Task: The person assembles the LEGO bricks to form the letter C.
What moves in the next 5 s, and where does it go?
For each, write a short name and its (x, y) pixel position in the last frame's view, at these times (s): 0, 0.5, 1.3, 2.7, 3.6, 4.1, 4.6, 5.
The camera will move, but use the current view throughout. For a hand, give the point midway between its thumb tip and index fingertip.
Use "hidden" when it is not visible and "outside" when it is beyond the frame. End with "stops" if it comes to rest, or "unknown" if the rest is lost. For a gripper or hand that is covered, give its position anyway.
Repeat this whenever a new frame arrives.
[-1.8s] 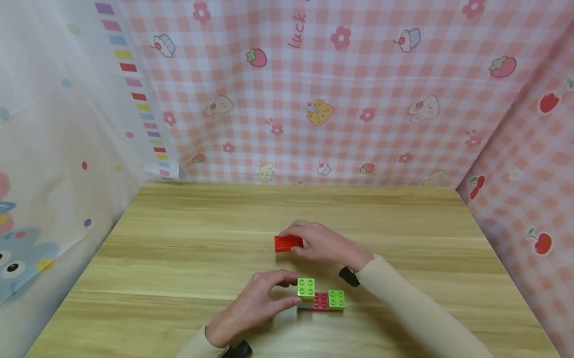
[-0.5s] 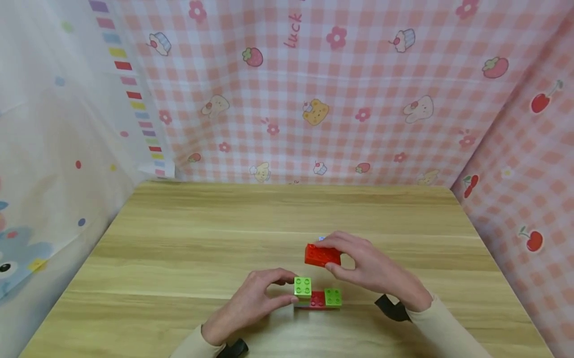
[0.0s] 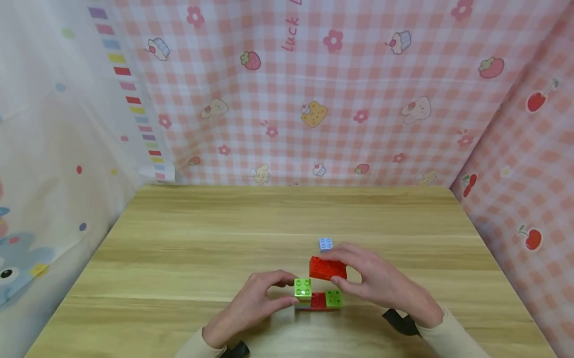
long red LEGO brick: (328, 268) (325, 283) (323, 288) stops
left hand: (299, 286) (299, 286) (303, 285) (305, 286) (306, 285) (311, 281) stops
right hand: (323, 265) (318, 277) (315, 286) (315, 279) (332, 251) (325, 242) (323, 236) (319, 235)

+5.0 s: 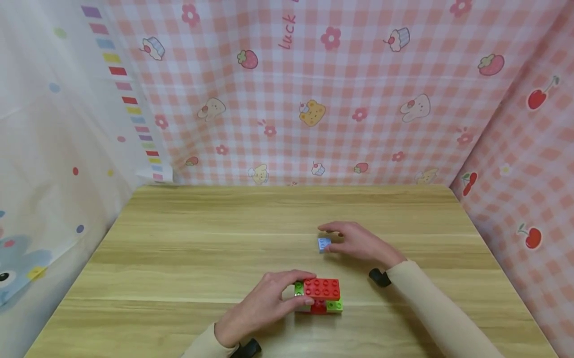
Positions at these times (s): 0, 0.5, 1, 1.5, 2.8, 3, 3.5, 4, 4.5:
small light blue LEGO brick: (325, 244) (325, 243) (327, 244) (330, 247) (340, 265) (341, 270) (341, 281) (342, 287) (342, 290)
right hand: (318, 236) (319, 241) (321, 242) (325, 245) (334, 264) (334, 268) (334, 279) (332, 286) (332, 288)

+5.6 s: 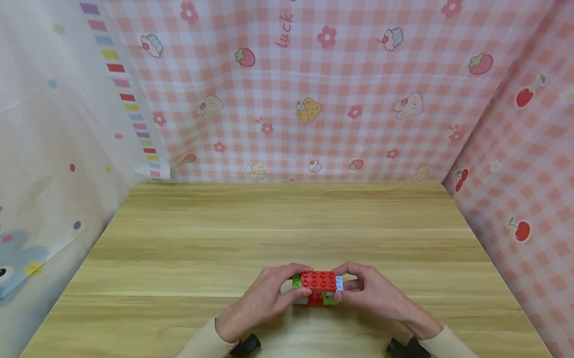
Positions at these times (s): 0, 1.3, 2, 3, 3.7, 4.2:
long red LEGO brick: (318, 280) (319, 280) (320, 280) (317, 265) (310, 249) (308, 243)
small light blue LEGO brick: (339, 283) (338, 284) (339, 284) (333, 272) (326, 258) (322, 252)
green, red and blue LEGO assembly: (312, 297) (312, 297) (312, 297) (308, 291) (305, 284) (302, 280)
left hand: (311, 276) (312, 276) (300, 274) (294, 268) (289, 256) (287, 250)
right hand: (327, 282) (325, 271) (339, 277) (331, 264) (324, 251) (321, 250)

